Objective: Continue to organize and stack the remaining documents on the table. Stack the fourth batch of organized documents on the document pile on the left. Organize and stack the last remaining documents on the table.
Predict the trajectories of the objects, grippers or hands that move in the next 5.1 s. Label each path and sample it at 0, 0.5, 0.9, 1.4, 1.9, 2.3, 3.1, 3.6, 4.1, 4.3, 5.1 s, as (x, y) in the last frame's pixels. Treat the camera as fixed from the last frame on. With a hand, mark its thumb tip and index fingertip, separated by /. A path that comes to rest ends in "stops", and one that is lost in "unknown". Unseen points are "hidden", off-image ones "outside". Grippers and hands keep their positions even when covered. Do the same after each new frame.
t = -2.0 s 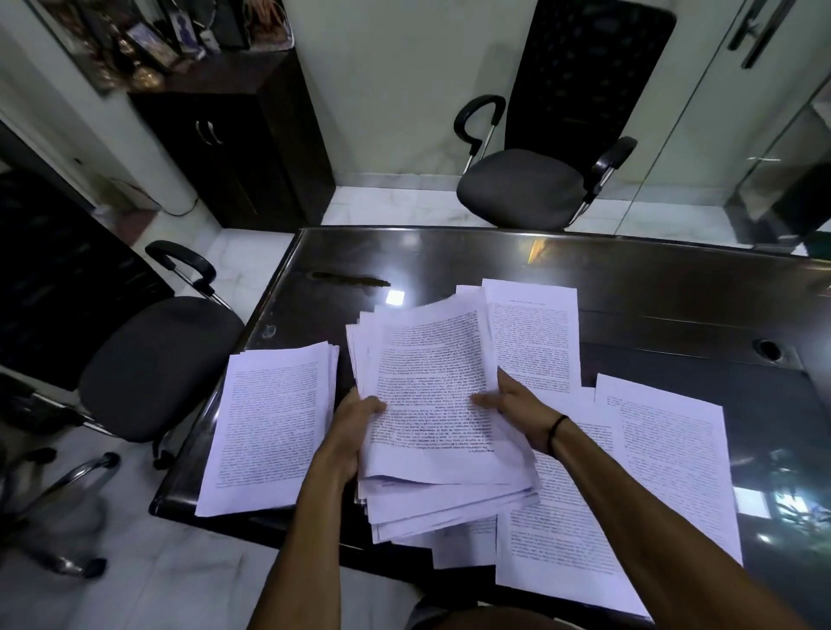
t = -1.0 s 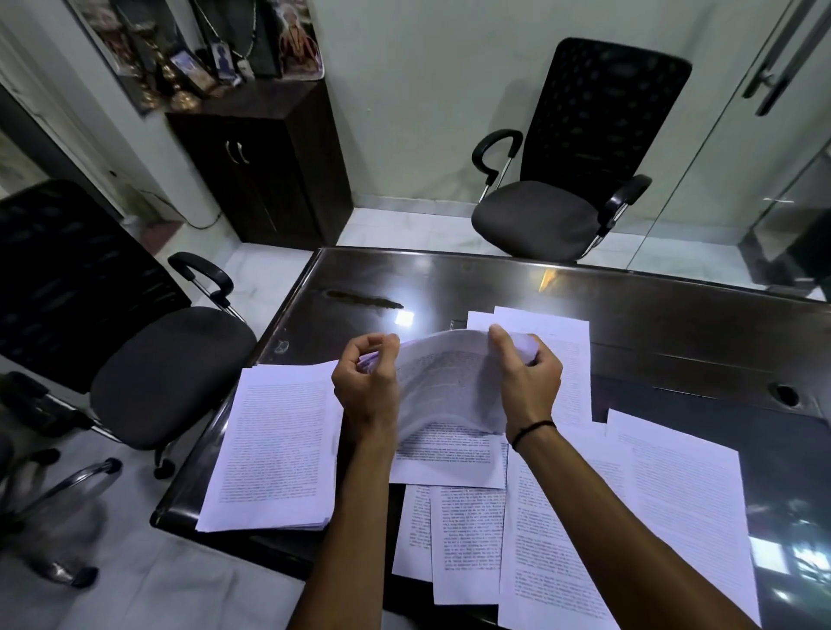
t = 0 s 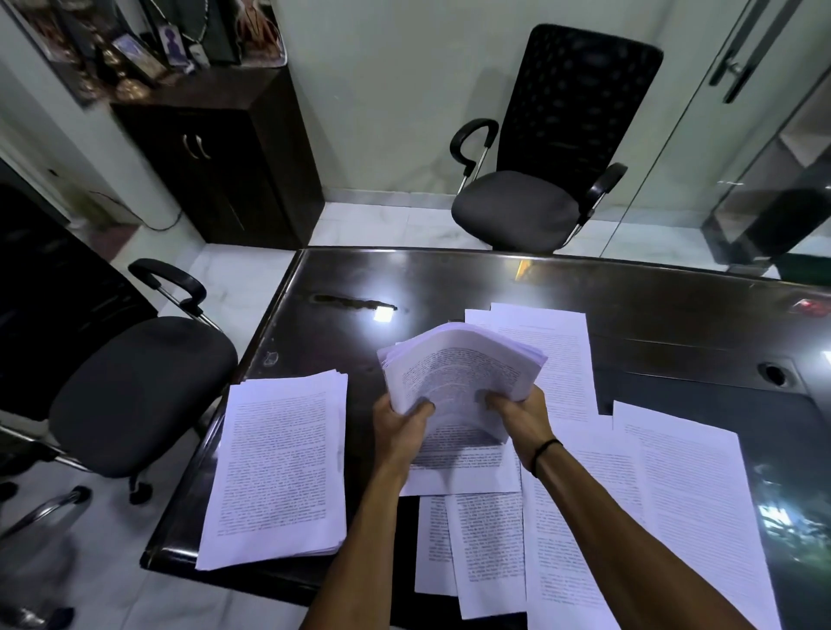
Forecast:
batch of printed papers: (460, 383) (455, 390) (409, 457) (296, 475) (278, 466) hidden hidden hidden hidden hidden hidden
printed sheets gathered into a bundle: (461, 468) (461, 468) (461, 468) (461, 468) (461, 468) (461, 468) (453, 409) (433, 438) (444, 447) (444, 438) (504, 490)
printed sheet: (578, 533) (578, 533) (578, 533) (578, 533) (578, 533) (578, 533) (578, 533) (578, 533) (582, 529) (595, 523) (508, 493)
left hand: (436, 400)/(426, 388) (410, 409)/(410, 400) (351, 479)/(350, 442) (242, 485)/(244, 458) (234, 446)/(225, 436) (346, 410)/(349, 398) (415, 447)/(415, 427) (392, 422)/(393, 412) (412, 425)/(414, 411) (414, 409)/(416, 393) (463, 429)/(470, 441)
right hand: (482, 398)/(486, 382) (501, 404)/(496, 396) (456, 434)/(436, 411) (343, 456)/(337, 438) (315, 429)/(336, 418) (396, 413)/(416, 405) (479, 405)/(487, 398) (478, 431)/(485, 415) (604, 512)/(651, 502) (619, 495)/(628, 487) (550, 464)/(552, 445)

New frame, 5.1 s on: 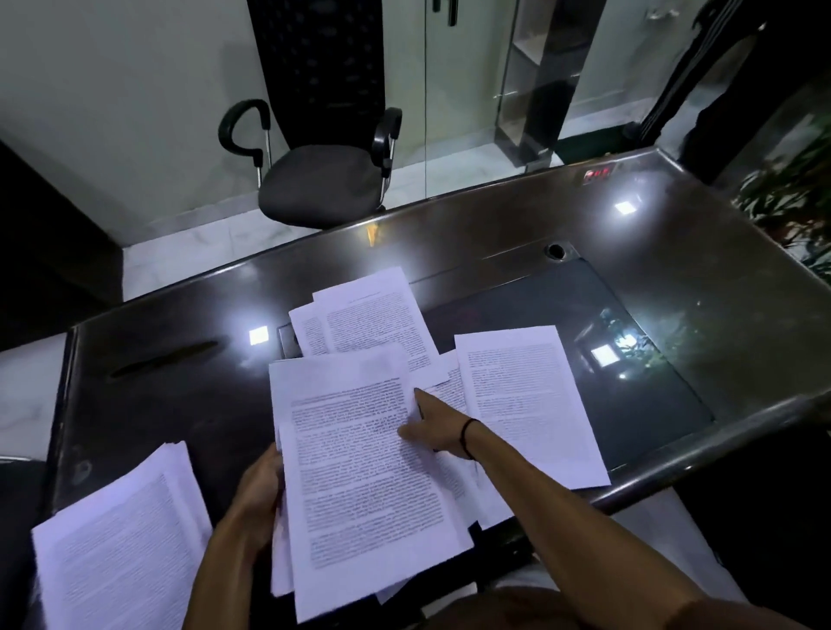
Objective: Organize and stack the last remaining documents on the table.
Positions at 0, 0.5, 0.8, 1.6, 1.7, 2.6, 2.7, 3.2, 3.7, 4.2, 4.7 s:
printed sheets gathered into a bundle: (357, 478) (409, 427) (396, 428) (374, 448) (362, 456) (308, 418) (319, 365) (290, 422) (273, 390) (289, 410) (300, 343)
printed sheet: (530, 409) (527, 413) (534, 409) (369, 444) hidden hidden hidden hidden hidden hidden hidden
printed sheet: (374, 318) (374, 318) (374, 318) (374, 318) (374, 318) (344, 316) (321, 291) hidden hidden hidden hidden
printed sheet: (306, 331) (306, 331) (306, 331) (306, 331) (306, 331) (335, 336) (339, 337) (355, 340) (356, 364) (346, 345) hidden
left hand: (305, 440)/(315, 447) (364, 407)/(364, 404) (346, 406)/(348, 404) (305, 425)/(337, 424) (307, 442)/(318, 439) (272, 379)/(273, 360) (276, 346)/(276, 333) (237, 420)/(231, 410) (226, 369)/(225, 359) (255, 374)/(272, 358) (262, 309)/(265, 298)
right hand: (397, 426)/(400, 405) (509, 389)/(541, 350) (546, 377)/(559, 367) (392, 410)/(383, 389) (371, 412)/(362, 392) (375, 300)/(371, 298) (371, 298)/(357, 293) (348, 356)/(372, 346) (390, 366)/(413, 339) (391, 346)/(398, 335) (365, 228)/(374, 223)

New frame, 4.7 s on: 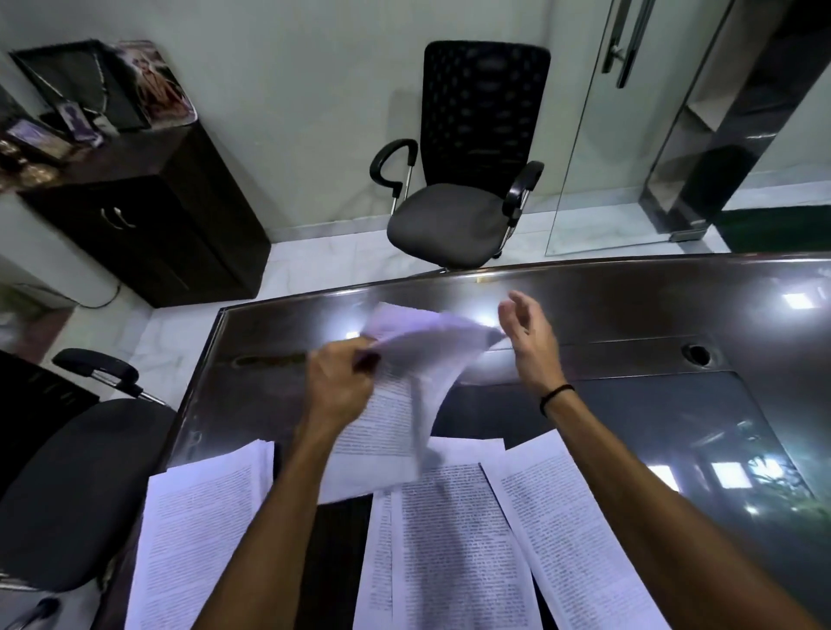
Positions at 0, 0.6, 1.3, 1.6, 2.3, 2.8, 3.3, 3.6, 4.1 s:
printed sheets gathered into a bundle: (396, 396) (422, 466) (408, 503) (400, 493) (341, 533) (347, 579) (290, 593) (291, 583) (238, 563)
printed sheet: (571, 533) (571, 533) (593, 548) (579, 506) (371, 535) (342, 588) hidden hidden hidden
printed sheet: (457, 539) (457, 539) (457, 539) (457, 539) (457, 539) (457, 539) (457, 559) (450, 550) (412, 522)
printed sheet: (375, 565) (375, 565) (375, 565) (375, 565) (375, 565) (375, 565) (375, 565) (380, 517) (345, 508)
left hand: (371, 356)/(377, 346) (383, 463)/(381, 444) (369, 496)/(365, 471) (363, 490)/(360, 463) (302, 547)/(301, 531) (273, 547)/(298, 546) (235, 587)/(231, 569) (239, 577)/(236, 558) (182, 562)/(185, 547)
right hand: (490, 307)/(498, 295) (469, 436)/(471, 431) (589, 510)/(598, 485) (569, 462)/(560, 437) (393, 474)/(377, 460) (384, 535)/(400, 502) (444, 551)/(499, 482) (449, 549)/(498, 513) (425, 512)/(430, 489)

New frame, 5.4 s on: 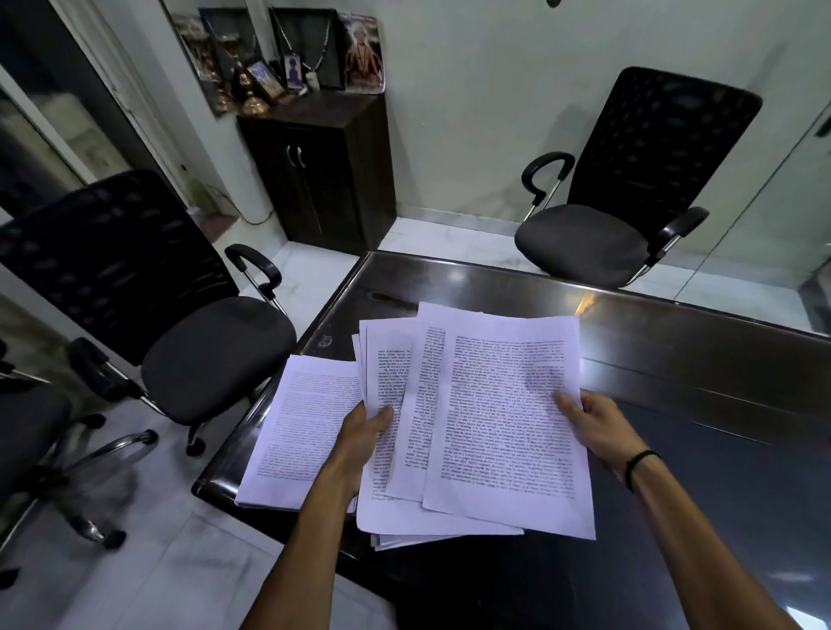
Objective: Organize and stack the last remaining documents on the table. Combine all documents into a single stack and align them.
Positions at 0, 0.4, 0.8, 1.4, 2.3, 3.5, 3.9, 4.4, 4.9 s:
thick pile of printed papers: (301, 433) (301, 433) (301, 433) (301, 433) (301, 433) (321, 430) (319, 429) (350, 396) (523, 397)
printed sheets gathered into a bundle: (409, 435) (407, 437) (483, 435) (532, 410) (507, 391) (324, 426) hidden hidden hidden
printed sheet: (509, 422) (537, 405) (495, 432) hidden hidden hidden hidden hidden hidden
left hand: (394, 407)/(395, 389) (387, 407)/(389, 390) (415, 395)/(424, 388) (494, 378)/(484, 384) (447, 403)/(447, 384) (298, 432)/(278, 402) (298, 433)/(277, 403) (321, 402)/(324, 407) (481, 409)/(481, 375)
right hand: (553, 392)/(543, 407) (581, 381)/(566, 395) (532, 405)/(526, 396) (576, 396)/(590, 390) (543, 414)/(542, 399) (338, 425)/(358, 430) (336, 427)/(357, 417) (367, 401)/(379, 379) (554, 423)/(568, 390)

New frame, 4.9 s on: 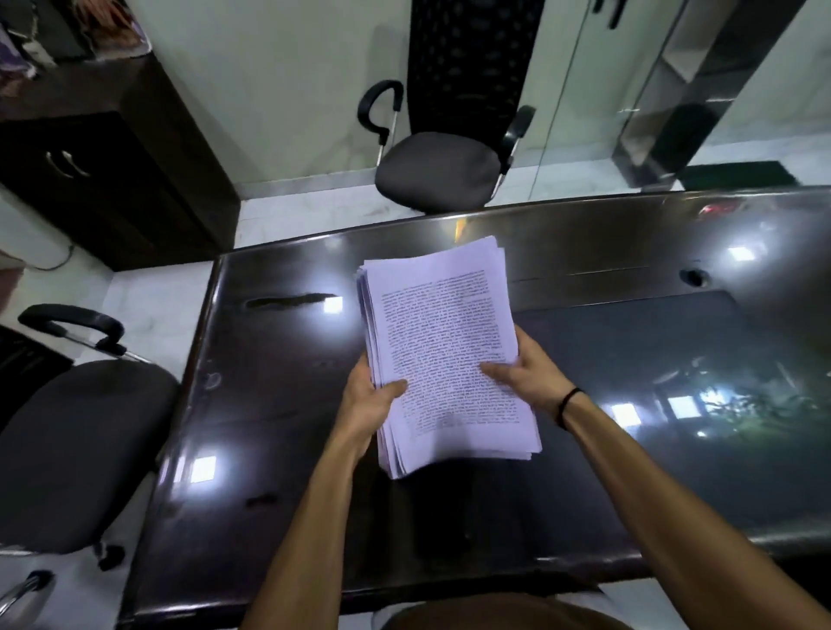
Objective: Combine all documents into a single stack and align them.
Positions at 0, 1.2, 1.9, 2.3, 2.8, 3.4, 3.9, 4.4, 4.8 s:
thick pile of printed papers: (445, 356) (659, 283) (621, 289) (646, 258) (656, 278) (632, 250) (640, 295) (630, 299) (615, 304)
left hand: (409, 385)/(396, 349) (579, 246)/(567, 253) (557, 280)/(557, 279) (533, 271)/(498, 250) (574, 297)/(546, 283) (536, 292)/(541, 288) (534, 282)/(530, 315) (565, 308)/(527, 295) (531, 336)/(535, 313)
right hand: (482, 366)/(483, 329) (660, 229)/(650, 248) (629, 259)/(658, 179) (656, 239)/(650, 229) (680, 272)/(657, 253) (653, 268)/(658, 264) (685, 259)/(669, 282) (664, 273)/(667, 280) (651, 289)/(661, 285)

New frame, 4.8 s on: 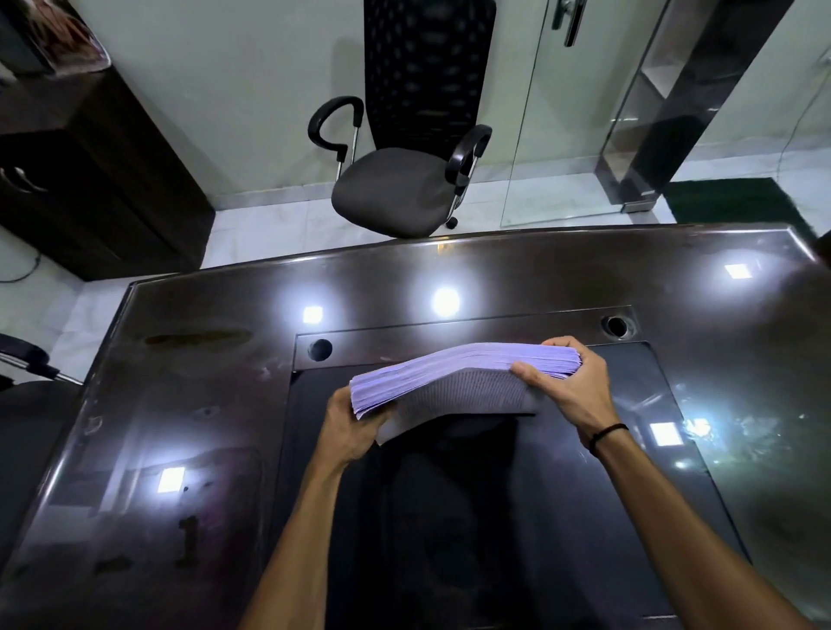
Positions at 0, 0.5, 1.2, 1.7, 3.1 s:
thick pile of printed papers: (462, 384) (399, 336) (450, 363) (460, 318) (461, 372)
left hand: (394, 405)/(398, 380) (367, 383)/(353, 370) (397, 378)/(402, 358) (422, 361)/(407, 351) (427, 367)/(418, 355)
right hand: (514, 364)/(535, 356) (523, 319)/(524, 343) (490, 370)/(486, 332) (498, 351)/(506, 321) (483, 360)/(489, 347)

